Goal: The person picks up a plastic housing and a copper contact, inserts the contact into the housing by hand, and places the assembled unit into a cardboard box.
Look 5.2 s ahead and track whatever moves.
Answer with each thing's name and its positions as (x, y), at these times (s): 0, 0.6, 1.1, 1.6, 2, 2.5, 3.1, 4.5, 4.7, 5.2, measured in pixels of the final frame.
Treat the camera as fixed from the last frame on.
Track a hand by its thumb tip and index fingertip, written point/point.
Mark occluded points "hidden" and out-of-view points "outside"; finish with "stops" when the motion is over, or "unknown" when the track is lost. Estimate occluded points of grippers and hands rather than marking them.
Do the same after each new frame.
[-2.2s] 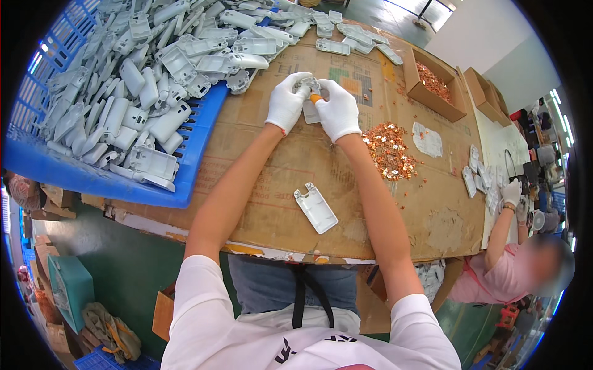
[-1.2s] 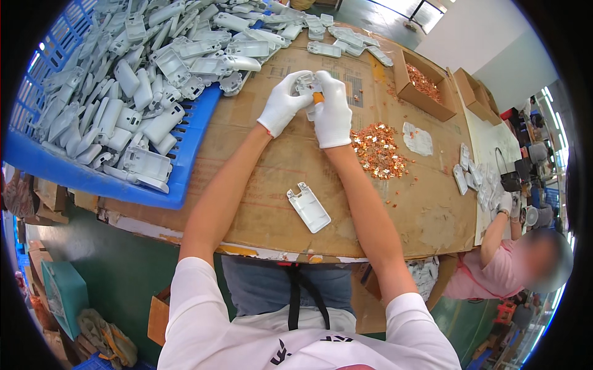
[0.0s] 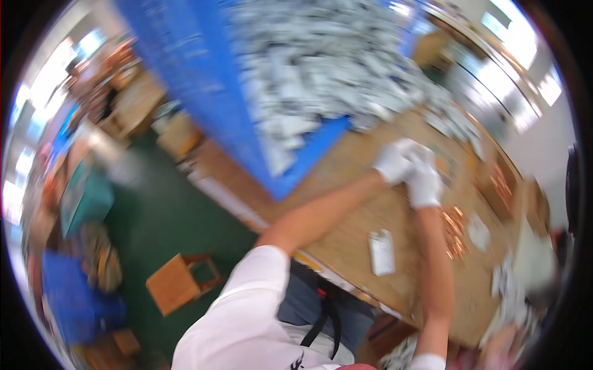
white plastic housing: (426, 163) (446, 176) (496, 274) (506, 258) stops
white plastic housing: hidden hidden (389, 120) (420, 183) (422, 193) (420, 188) (432, 190) (419, 184) (419, 187) (416, 183)
left hand: (410, 157)/(412, 145) (422, 178)/(436, 162) (369, 112)/(370, 101) (402, 157)/(405, 158) (416, 183)/(422, 169) (415, 180)/(420, 160) (415, 183)/(431, 170) (411, 168)/(413, 155) (411, 170)/(415, 160) (396, 165)/(399, 162)
right hand: (408, 167)/(405, 157) (429, 170)/(437, 166) (507, 245)/(509, 245) (451, 222)/(449, 217) (454, 215)/(452, 209) (421, 180)/(422, 171) (433, 181)/(441, 172) (412, 181)/(418, 172) (415, 183)/(420, 172) (402, 180)/(409, 174)

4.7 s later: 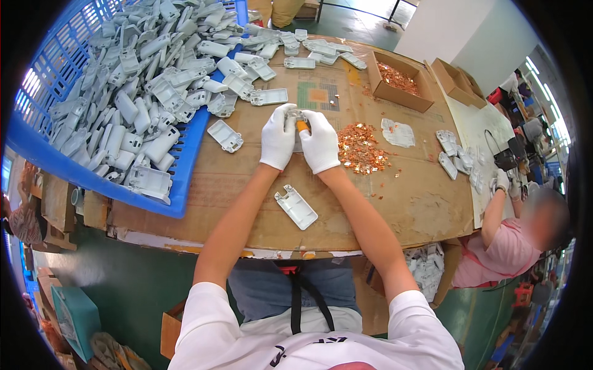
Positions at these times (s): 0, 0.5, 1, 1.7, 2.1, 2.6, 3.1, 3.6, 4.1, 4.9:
white plastic housing: (296, 127) (294, 125) (362, 110) (459, 166) (459, 166) (459, 166) hidden hidden hidden hidden
white plastic housing: hidden hidden hidden hidden (264, 94) (283, 129) (284, 123) (286, 123) (295, 130) (288, 130)
left hand: (293, 116)/(292, 106) (280, 120)/(282, 116) (265, 118)/(259, 98) (279, 107)/(272, 97) (277, 112)/(273, 113) (279, 125)/(270, 113) (282, 119)/(273, 98) (287, 122)/(283, 105) (293, 125)/(291, 112) (283, 119)/(281, 112)
right hand: (304, 126)/(304, 113) (291, 130)/(293, 121) (352, 114)/(357, 109) (402, 153)/(398, 147) (392, 157)/(391, 154) (388, 150)/(386, 147) (300, 121)/(298, 114) (296, 117)/(299, 106) (300, 118)/(299, 112) (296, 125)/(293, 109)

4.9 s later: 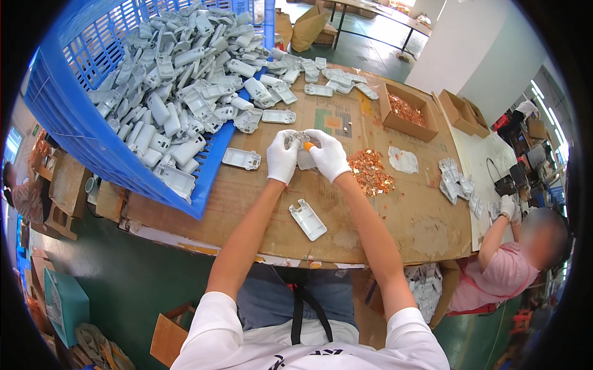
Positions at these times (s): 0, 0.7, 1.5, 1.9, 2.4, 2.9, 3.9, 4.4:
white plastic housing: (302, 151) (306, 146) (298, 148) (417, 153) (449, 183) hidden hidden hidden
white plastic housing: (242, 159) (242, 159) (242, 159) (258, 153) (278, 146) (281, 144) (283, 135) (286, 145)
left hand: (297, 141)/(296, 135) (307, 146)/(304, 130) (302, 147)/(298, 130) (263, 155)/(261, 136) (279, 156)/(276, 141) (287, 153)/(276, 147) (285, 134)/(283, 117) (291, 140)/(288, 123)
right hand: (309, 147)/(307, 132) (319, 149)/(316, 128) (304, 155)/(299, 143) (405, 148)/(406, 144) (404, 146)/(403, 138) (363, 130)/(364, 131) (363, 126)/(362, 126) (289, 140)/(283, 133)

